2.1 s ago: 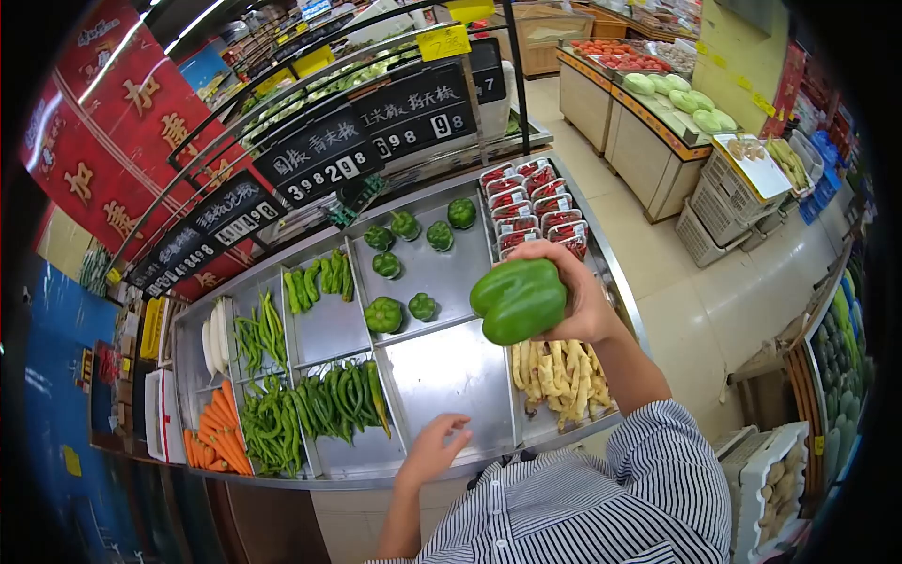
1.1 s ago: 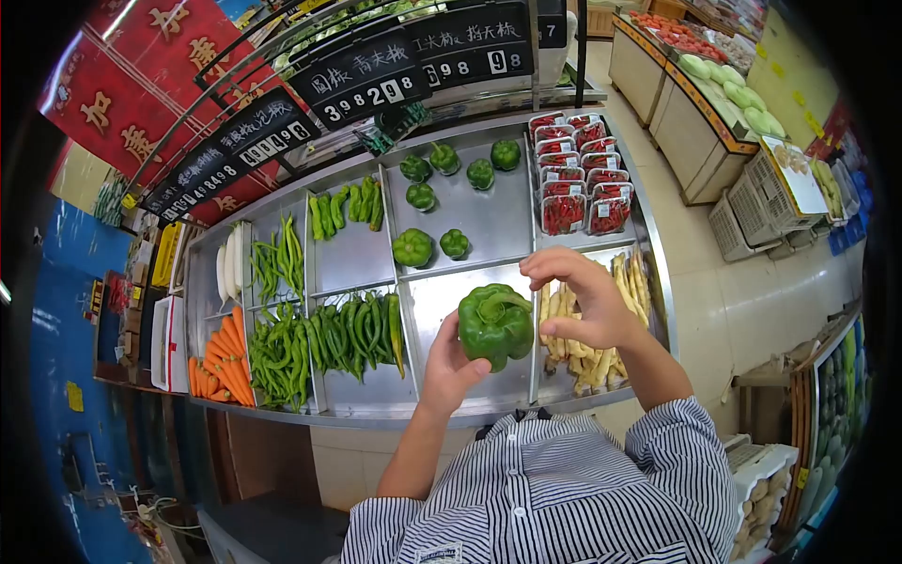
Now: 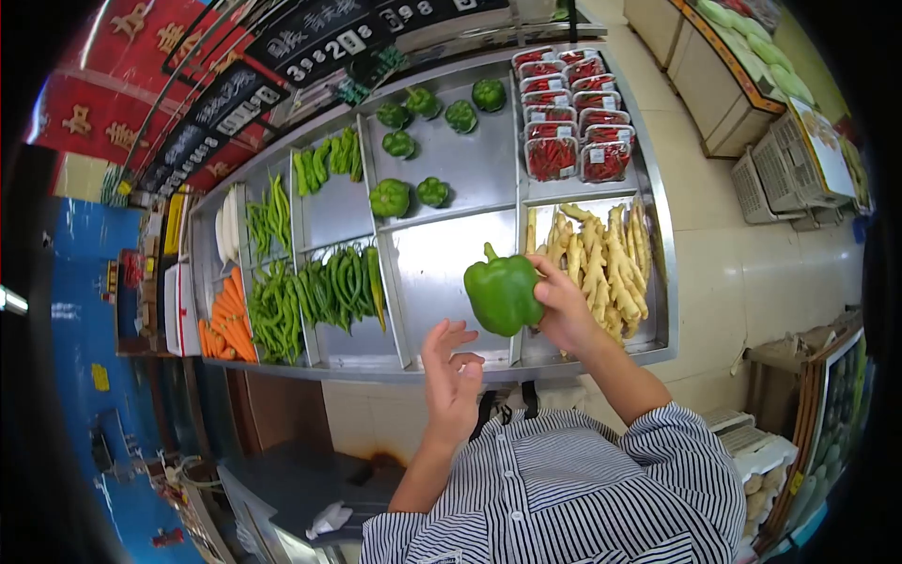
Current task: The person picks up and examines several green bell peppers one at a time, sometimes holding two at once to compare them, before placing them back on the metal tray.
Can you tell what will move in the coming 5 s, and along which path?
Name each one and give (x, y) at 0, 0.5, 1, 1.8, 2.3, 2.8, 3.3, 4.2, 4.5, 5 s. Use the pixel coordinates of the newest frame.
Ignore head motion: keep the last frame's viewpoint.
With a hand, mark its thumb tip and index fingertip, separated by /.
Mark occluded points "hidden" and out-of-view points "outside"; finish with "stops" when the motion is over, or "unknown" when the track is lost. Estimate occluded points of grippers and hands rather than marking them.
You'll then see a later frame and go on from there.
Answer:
green bell pepper with curved stem: (503, 293) (430, 394) (356, 463) (406, 371) (463, 191) stops
blocky green bell pepper: (461, 116) (461, 116) (461, 116) (461, 116) (461, 116) (461, 116) (459, 116) (401, 181) (344, 282) (267, 394)
left hand: (474, 361)/(447, 320) (432, 434)/(404, 397) (361, 482)/(343, 458) (378, 452)/(356, 434) (351, 395)/(350, 386) (369, 382)/(369, 377) (366, 383)/(366, 382) (341, 390)/(338, 383) (324, 403)/(323, 396) (314, 399)/(313, 391)
right hand: (536, 284)/(515, 261) (443, 402)/(439, 377) (367, 487)/(363, 456) (396, 397)/(412, 351) (460, 205)/(465, 176) (462, 203)/(472, 169) (449, 128)/(450, 103) (380, 195)/(403, 147) (319, 291)/(312, 251) (249, 450)/(232, 360)

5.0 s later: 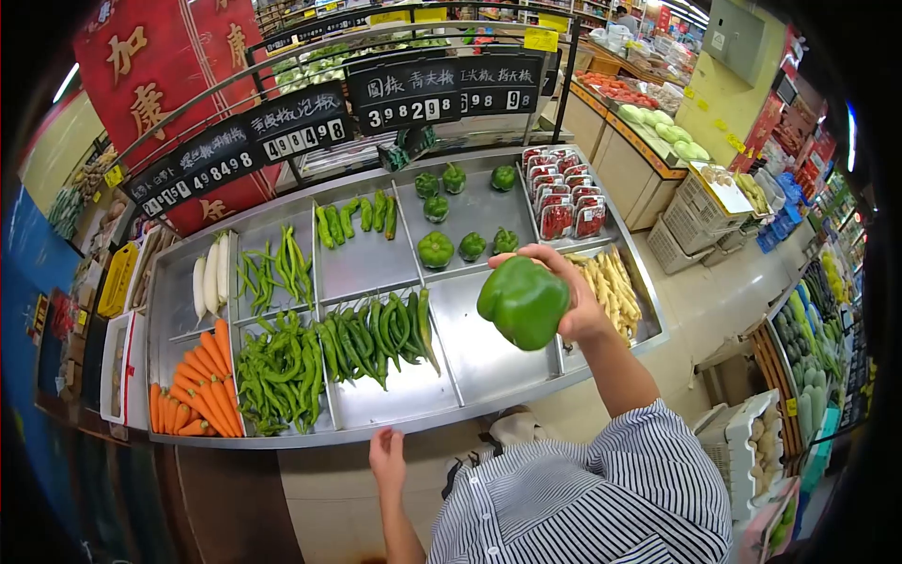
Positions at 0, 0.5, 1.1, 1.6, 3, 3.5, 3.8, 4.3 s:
blocky green bell pepper: (523, 302) (505, 352) (488, 321) (526, 309) (528, 329) (531, 334) (544, 267) (515, 212)
left hand: (398, 435)/(393, 428) (505, 401)/(457, 340) (499, 341)/(483, 310) (544, 350)/(492, 284) (539, 351)/(504, 302) (543, 360)/(512, 310) (501, 370)/(470, 349) (483, 393)/(464, 391)
right hand: (566, 329)/(517, 243) (535, 384)/(505, 308) (536, 363)/(511, 278) (553, 336)/(537, 266) (566, 358)/(539, 289) (552, 336)/(530, 302) (554, 274)/(552, 240) (516, 218)/(521, 195)

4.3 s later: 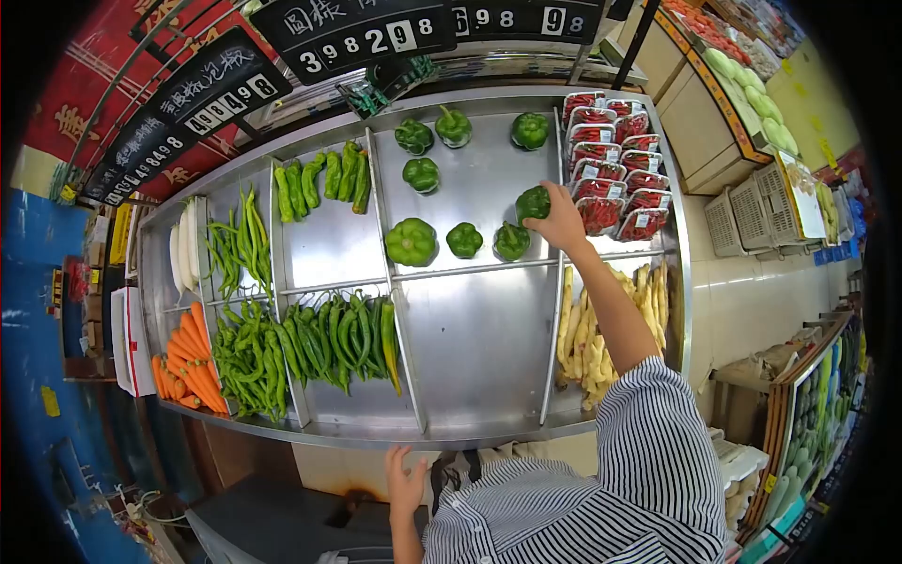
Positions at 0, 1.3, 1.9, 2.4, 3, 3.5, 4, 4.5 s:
lobed green bell pepper: (420, 175) (439, 174) (415, 371) (347, 544) outside outside (447, 543) (452, 538)
left hand: (425, 461)/(409, 448) (447, 187)/(427, 144) (416, 397)/(378, 366) (376, 549)/outside outside/(351, 548) outside outside outside
right hand: (528, 222)/(545, 183) (669, 401)/(673, 398) (581, 369)/(583, 359) (380, 555)/(353, 487) outside outside (510, 560)/(432, 515) (516, 547)/(430, 508)

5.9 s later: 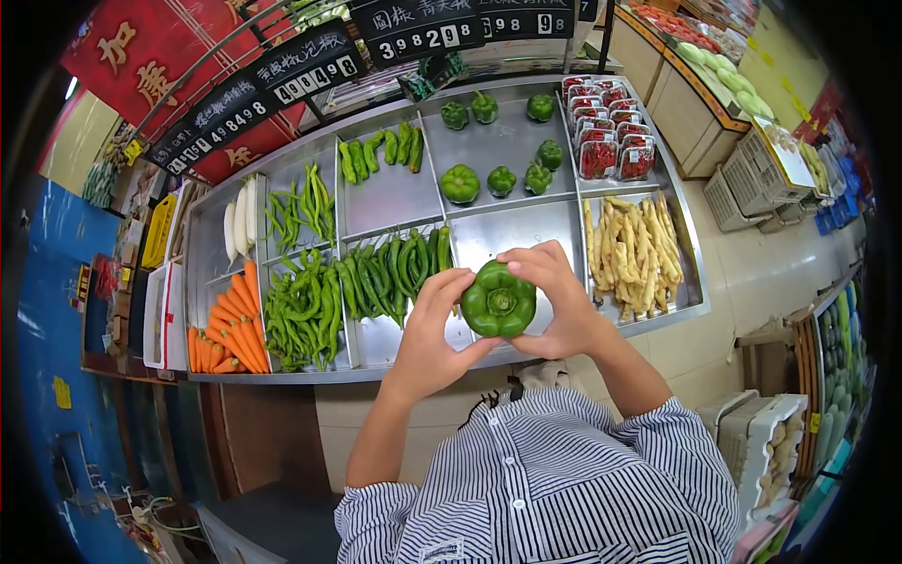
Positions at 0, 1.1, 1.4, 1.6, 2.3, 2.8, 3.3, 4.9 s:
lobed green bell pepper: (498, 300) (449, 283) (460, 279) (457, 281) (500, 293) (564, 276) (560, 184) (514, 148)
left hand: (495, 341)/(476, 274) (408, 293)/(442, 268) (424, 287)/(448, 282) (450, 304)/(426, 283) (509, 333)/(517, 300) (549, 330)/(536, 290) (533, 347)/(521, 336) unknown
right hand: (515, 329)/(509, 268) (507, 338)/(505, 274) (514, 330)/(515, 272) (520, 324)/(525, 267) (507, 333)/(519, 266) (572, 282)/(572, 265) (560, 189)/(566, 172) unknown

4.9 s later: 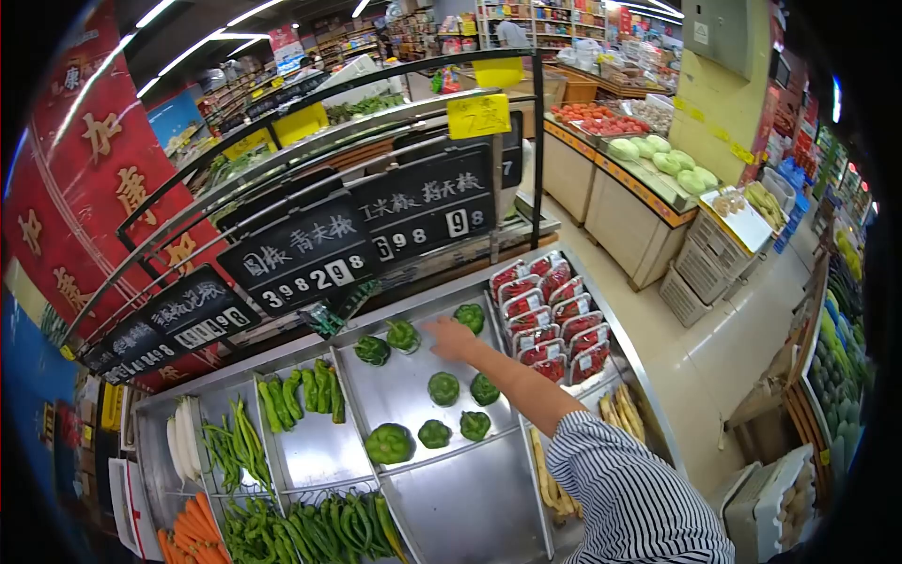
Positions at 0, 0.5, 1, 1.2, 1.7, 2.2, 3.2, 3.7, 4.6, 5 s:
green bell pepper with long stem: (403, 337) (399, 337) (414, 344) (414, 347) (434, 426) (427, 509) (442, 522) (475, 493) (473, 477) (467, 480)

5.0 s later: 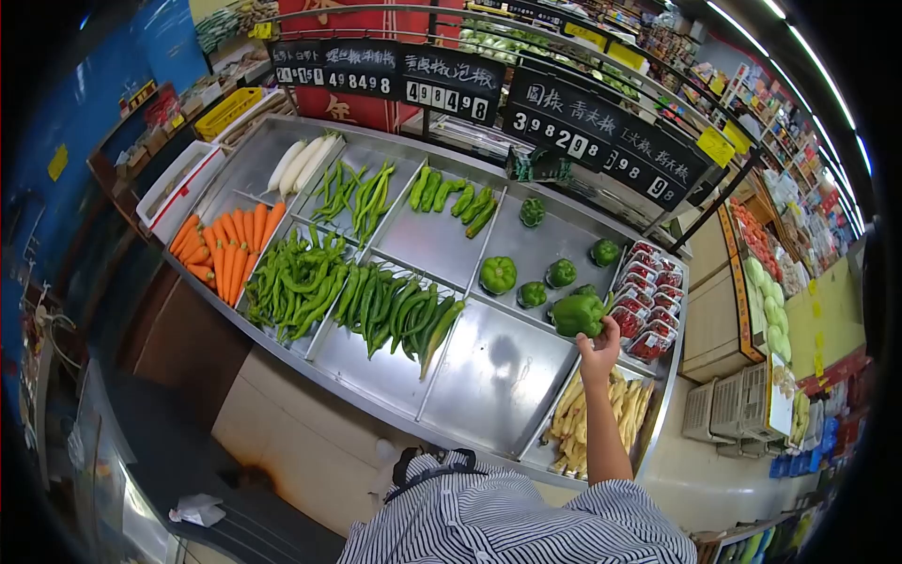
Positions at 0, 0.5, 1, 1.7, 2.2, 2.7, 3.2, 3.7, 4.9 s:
green bell pepper with long stem: (578, 314) (591, 322) (595, 323) (577, 312) (529, 291) (536, 278) (510, 258) (505, 249) (565, 231)
left hand: (497, 459)/(456, 386) (557, 373)/(522, 315) (586, 331)/(556, 273) (260, 212)/(293, 144) (364, 347)/(365, 344) (434, 334)/(437, 331) (503, 260)/(512, 249) (496, 230)/(514, 246) (571, 239)/(554, 223)
right hand: (580, 336)/(601, 317) (590, 339)/(612, 322) (594, 338)/(616, 321) (576, 332)/(598, 315) (520, 311)/(550, 295) (524, 298)/(555, 283) (527, 284)/(547, 277) (529, 390)/(531, 389) (554, 457)/(558, 456)

